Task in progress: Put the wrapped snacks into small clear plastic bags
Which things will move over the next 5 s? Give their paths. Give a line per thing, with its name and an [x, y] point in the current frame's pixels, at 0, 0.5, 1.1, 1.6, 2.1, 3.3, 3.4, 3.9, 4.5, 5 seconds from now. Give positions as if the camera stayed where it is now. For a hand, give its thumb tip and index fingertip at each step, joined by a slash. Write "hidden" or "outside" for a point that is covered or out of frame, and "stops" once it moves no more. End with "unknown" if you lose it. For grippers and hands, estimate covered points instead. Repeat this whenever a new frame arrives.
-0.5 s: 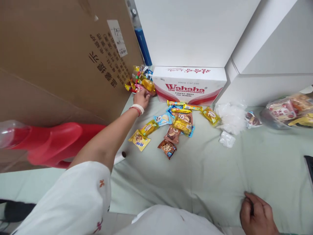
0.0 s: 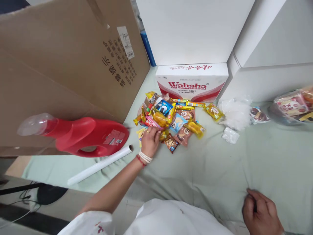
pink glass bowl heaped with snacks: [156, 114] [170, 117] stops
small clear bowl of snacks: [293, 108] [293, 108] outside outside outside stops
clear plastic bag: [230, 136] [230, 136] [230, 136] [230, 136] [230, 136] [209, 168] [212, 165] [203, 159] [208, 160] [217, 173]
yellow cookie packet: [142, 134] [142, 134] [157, 135] [158, 135] [164, 143] stops
left hand: [161, 130]/[161, 132] [150, 145]/[146, 131] [170, 149]/[164, 135] [170, 155]/[165, 135] [172, 163]/[171, 149] [195, 165]/[191, 168] [198, 167]/[194, 168] [196, 164]/[193, 165] [189, 164]/[185, 164] [214, 155]/[221, 178]
right hand: [250, 196]/[249, 189] [297, 162]/[291, 157] [307, 126]/[302, 124] [310, 101]/outside [281, 118]/[276, 117] [226, 158]/[228, 160] [229, 157]/[230, 160] [211, 167]/[212, 169] [240, 172]/[239, 171] [236, 201]/[238, 205]

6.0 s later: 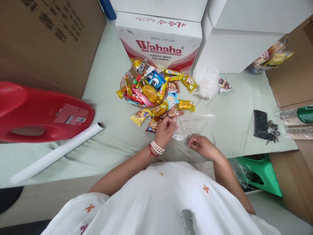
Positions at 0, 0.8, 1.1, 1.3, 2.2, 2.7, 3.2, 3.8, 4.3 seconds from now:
clear plastic bag: [192, 126] [185, 139] [188, 135] [190, 135] [186, 136] [184, 134] [189, 135] [187, 139] [182, 139]
left hand: [177, 120]/[173, 126] [174, 128]/[170, 129] [184, 130]/[181, 121] [183, 122]/[181, 125] [170, 118]/[170, 125] [175, 118]/[174, 116] [170, 115]/[171, 119] [177, 118]/[177, 120] [167, 121]/[165, 124]
right hand: [190, 142]/[191, 144] [195, 124]/[197, 128] [196, 127]/[195, 131] [203, 130]/[202, 135] [198, 120]/[196, 126] [197, 122]/[190, 124] [204, 123]/[198, 125] [201, 127]/[196, 130] [194, 130]/[190, 130]

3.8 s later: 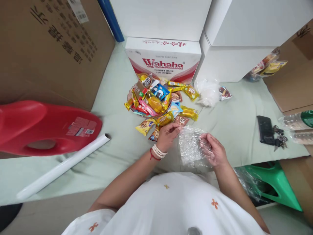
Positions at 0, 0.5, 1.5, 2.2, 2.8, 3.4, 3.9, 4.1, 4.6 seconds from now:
clear plastic bag: [193, 147] [187, 148] [186, 147] [190, 147] [191, 136] [196, 134] [195, 142] [194, 145] [192, 149]
left hand: [183, 127]/[182, 129] [173, 130]/[171, 133] [180, 128]/[179, 122] [191, 135]/[187, 136] [166, 127]/[166, 128] [176, 135]/[179, 135] [174, 134]/[183, 135] [181, 141]/[185, 142] [186, 151]/[185, 152]
right hand: [207, 135]/[201, 138] [200, 138]/[195, 138] [196, 130]/[193, 133] [205, 131]/[199, 130] [218, 127]/[211, 130] [222, 123]/[214, 125] [199, 136]/[198, 139] [200, 135]/[199, 138] [197, 135]/[197, 138]

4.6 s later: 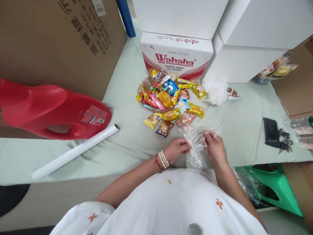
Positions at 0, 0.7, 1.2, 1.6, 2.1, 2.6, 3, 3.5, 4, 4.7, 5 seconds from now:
clear plastic bag: [198, 144] [185, 150] [192, 150] [190, 152] [189, 147] [195, 149] [196, 148] [197, 150] [199, 147] [193, 149] [193, 147]
brown biscuit packet: [186, 119] [186, 119] [186, 119] [186, 119] [186, 119] [186, 119] [186, 119] [183, 123] [222, 108] [191, 140] [194, 139]
left hand: [193, 145]/[191, 147] [163, 143]/[161, 149] [176, 144]/[174, 140] [169, 139]/[168, 143] [170, 130]/[169, 135] [177, 145]/[179, 139] [181, 150]/[182, 136] [178, 150]/[181, 138] [178, 147]/[179, 136] [165, 150]/[177, 144] [170, 173]/[180, 161]
right hand: [204, 131]/[203, 134] [204, 140]/[204, 142] [202, 142]/[202, 144] [206, 143]/[204, 143] [210, 133]/[210, 136] [211, 143]/[212, 135] [223, 155]/[220, 145] [188, 121]/[180, 118] [214, 117]/[220, 110] [193, 145]/[191, 139] [207, 175]/[205, 158]

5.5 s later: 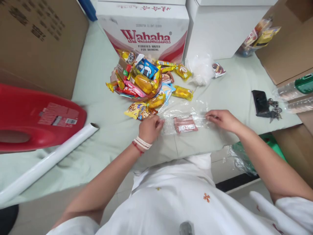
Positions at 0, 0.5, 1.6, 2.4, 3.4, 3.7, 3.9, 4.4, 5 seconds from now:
clear plastic bag: [185, 121] [187, 120] [185, 129] [189, 126] [218, 78] [225, 66] stops
brown biscuit packet: [185, 125] [185, 124] [182, 129] [187, 126] [217, 78] [225, 66] stops
clear plastic bag: hidden hidden hidden hidden hidden hidden hidden [214, 69] [187, 122]
left hand: [163, 122]/[160, 126] [168, 126]/[177, 124] [169, 125]/[169, 128] [185, 125]/[179, 119] [144, 145]/[147, 145] [143, 146]/[147, 145] [142, 147]/[146, 146] [143, 148]/[147, 148] [181, 124]/[178, 126]
right hand: [208, 118]/[206, 120] [183, 107]/[181, 104] [189, 132]/[176, 132] [199, 124]/[202, 122] unknown

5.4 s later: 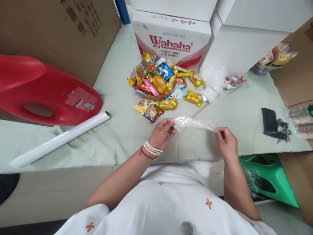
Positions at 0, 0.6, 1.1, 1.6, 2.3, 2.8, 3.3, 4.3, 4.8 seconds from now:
clear plastic bag: [192, 124] [181, 131] [203, 131] [193, 139] [191, 134] [187, 131] [190, 135] [193, 137] [193, 138]
light blue biscuit packet: [178, 94] [178, 94] [178, 94] [178, 94] [178, 94] [178, 94] [178, 94] [178, 94] [192, 91]
left hand: [176, 120]/[173, 125] [150, 130]/[147, 123] [181, 127]/[180, 131] [174, 144]/[170, 152] [180, 125]/[177, 131] [180, 122]/[171, 122] [176, 123]/[171, 126] [172, 143]/[177, 134] [173, 143]/[171, 127]
right hand: [214, 130]/[214, 133] [215, 129]/[215, 131] [228, 126]/[229, 127] [212, 118]/[216, 118] [210, 114]/[210, 117] [197, 129]/[197, 133] [205, 130]/[205, 133] [196, 95]/[196, 97] [199, 94]/[201, 93]

